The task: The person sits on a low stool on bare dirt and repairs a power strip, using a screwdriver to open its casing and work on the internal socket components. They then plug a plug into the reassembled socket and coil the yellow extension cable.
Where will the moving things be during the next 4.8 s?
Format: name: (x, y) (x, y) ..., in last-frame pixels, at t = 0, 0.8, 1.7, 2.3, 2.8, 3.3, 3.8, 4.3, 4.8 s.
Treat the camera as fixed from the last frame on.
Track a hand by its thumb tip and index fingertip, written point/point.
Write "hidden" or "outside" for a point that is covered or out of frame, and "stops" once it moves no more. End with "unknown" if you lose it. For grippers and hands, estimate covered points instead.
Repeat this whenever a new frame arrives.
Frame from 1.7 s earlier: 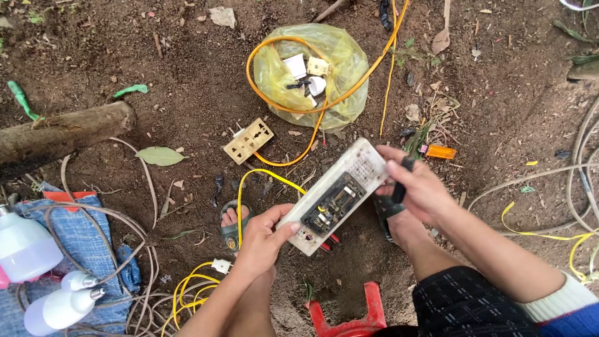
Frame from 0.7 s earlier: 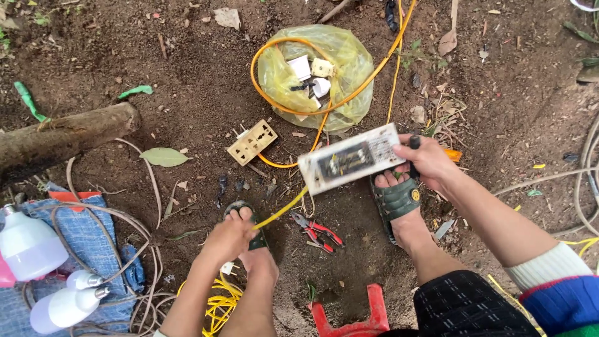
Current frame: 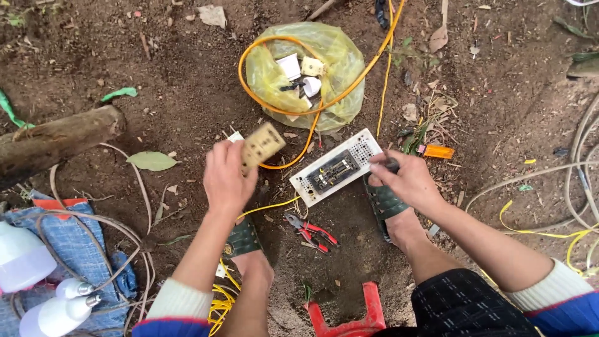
beige socket faceplate: (259, 148) (347, 207) (356, 223) (350, 200) (321, 173) (298, 155) (274, 153) (326, 171) (306, 162)
black-handled screwdriver: (387, 164) (386, 186) (391, 204) (390, 187) (398, 182) (400, 179) (404, 180) (405, 179) (407, 177)
left hand: (251, 166)/(242, 142) (324, 225)/(326, 198) (338, 243)/(343, 229) (342, 232)/(328, 192) (313, 198)/(297, 172) (288, 190)/(273, 157) (246, 195)/(257, 160) (306, 196)/(294, 169) (293, 186)/(279, 161)
right hand: (374, 174)/(370, 164) (367, 206)/(362, 193) (375, 223)/(382, 221) (372, 203)/(371, 191) (376, 189)/(375, 175) (382, 187)/(379, 173) (386, 187)/(379, 178) (389, 184)/(385, 172) (390, 184)/(386, 171)

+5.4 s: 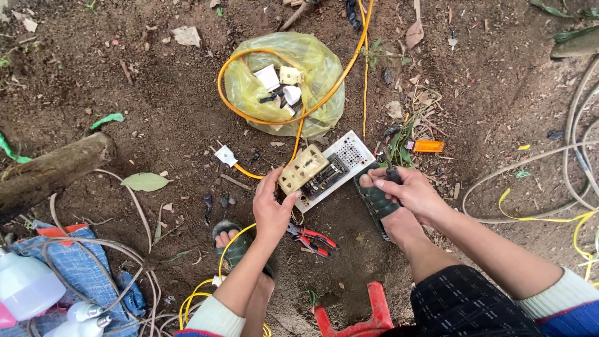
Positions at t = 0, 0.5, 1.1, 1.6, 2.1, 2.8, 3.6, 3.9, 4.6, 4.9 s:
beige socket faceplate: (302, 169) (317, 178) (325, 179) (326, 180) (324, 180) (324, 179) (324, 177) (329, 175) stops
black-handled screwdriver: (393, 175) (392, 173) (390, 172) (381, 171) (354, 162) (350, 162) (345, 160) (352, 163) (357, 173) (353, 174)
left hand: (297, 194)/(279, 170) (310, 201)/(294, 176) (317, 204)/(304, 181) (318, 205)/(304, 183) (318, 202)/(303, 182) (327, 193)/(318, 167) (330, 194)/(318, 166) (331, 190)/(323, 163) (336, 191)/(326, 165) (337, 189)/(325, 164)
right hand: (377, 183)/(374, 171) (376, 182)/(373, 170) (373, 181)/(371, 171) (362, 183)/(362, 170) (342, 173)/(343, 164) (344, 179)/(343, 168) (337, 174)/(344, 166) (356, 175)/(353, 159) (373, 179)/(372, 175) (350, 181)/(348, 180)

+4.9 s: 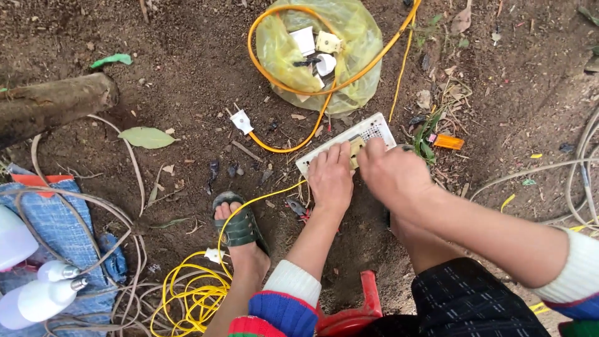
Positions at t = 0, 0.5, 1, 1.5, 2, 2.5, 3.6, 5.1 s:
right hand: (378, 164)/(376, 163) (383, 170)/(386, 170) (385, 171)/(391, 174) (384, 174)/(388, 174) (376, 180)/(398, 174) (386, 180)/(392, 171) (398, 175)/(400, 164) (390, 170)/(398, 171)

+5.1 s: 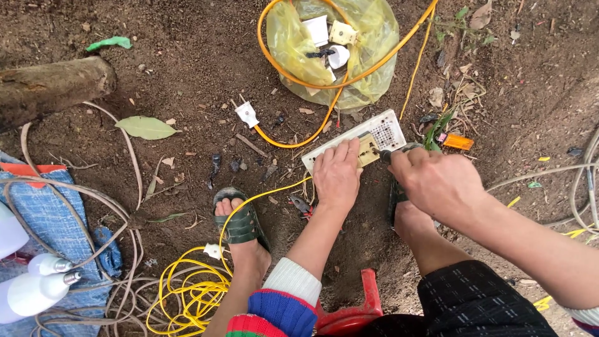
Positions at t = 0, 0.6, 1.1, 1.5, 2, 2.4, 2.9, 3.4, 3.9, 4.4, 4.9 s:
left hand: (359, 172)/(355, 141) (358, 172)/(355, 142) (345, 180)/(340, 147) (348, 177)/(340, 144) (348, 176)/(341, 145) (347, 174)/(342, 145) stops
right hand: (403, 169)/(409, 170) (405, 171)/(403, 165) (406, 166)/(403, 160) (405, 172)/(403, 163) (402, 172)/(400, 167) (410, 170)/(412, 170) (391, 173)/(402, 171) (396, 170)/(412, 165) (394, 178)/(406, 165) (399, 168)/(400, 162) (404, 167)/(406, 167)

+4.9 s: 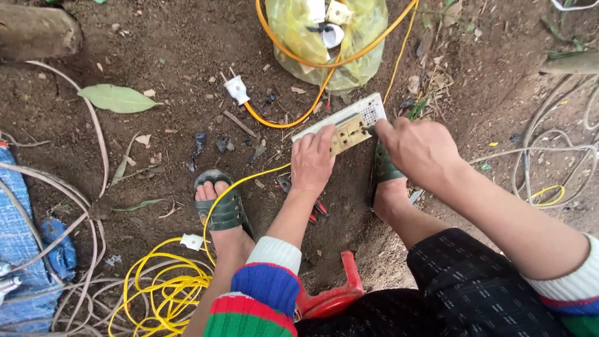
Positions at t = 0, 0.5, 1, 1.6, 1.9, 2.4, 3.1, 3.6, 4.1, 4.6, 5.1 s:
beige socket faceplate: (345, 135) (342, 136) (336, 137) (339, 136) (339, 136) (333, 137) (339, 128) (354, 125) (360, 127) (354, 126) (356, 123)
black-handled screwdriver: (373, 131) (375, 131) (379, 133) (359, 145) (357, 141) hidden hidden hidden hidden hidden hidden
left hand: (328, 152)/(331, 128) (334, 158)/(328, 127) (325, 158)/(317, 129) (325, 156)/(320, 130) (327, 156)/(325, 134) (327, 155)/(324, 134) (320, 154)/(320, 133) (344, 148)/(345, 146) (348, 150)/(346, 152) (337, 153)/(339, 149) (332, 147)/(335, 143)
right hand: (393, 140)/(393, 140) (382, 142)/(395, 139) (387, 145)/(394, 141) (364, 156)/(374, 152) (361, 151)/(378, 153) (348, 136)/(358, 141) (341, 157)/(346, 149) (358, 153)/(358, 152) (358, 147)/(353, 152) (357, 149)/(345, 156) (363, 146)/(358, 155)

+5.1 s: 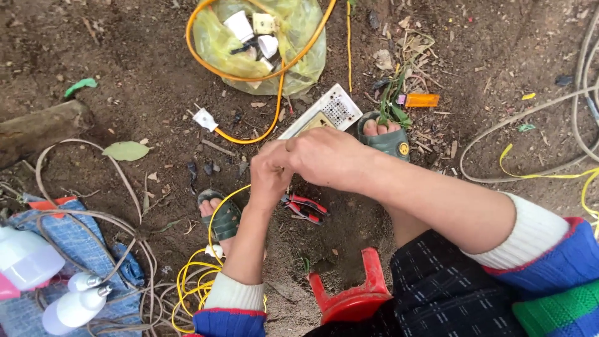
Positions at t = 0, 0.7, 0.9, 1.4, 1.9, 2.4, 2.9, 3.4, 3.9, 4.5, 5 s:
beige socket faceplate: (315, 124) (317, 126) (315, 125) (314, 127) (314, 126) (316, 128) (317, 126) (315, 124) (317, 125) (308, 136) (312, 137)
left hand: (296, 153)/(298, 150) (304, 156)/(303, 158) (301, 157)/(300, 159) (305, 157)/(303, 160) (306, 156)/(305, 160) (303, 155)/(299, 148) (303, 155)/(293, 163) (295, 153)/(297, 159) (300, 154)/(294, 159) (305, 163)/(285, 133) (310, 159)/(287, 128)
right hand: (287, 156)/(294, 164) (295, 154)/(298, 159) (296, 159)/(298, 160) (296, 159)/(297, 153) (299, 160)/(306, 165) (286, 157)/(289, 156) (290, 154)/(297, 155) (282, 154)/(284, 157) (291, 156)/(292, 151) (316, 152)/(318, 151) (323, 148)/(334, 150)

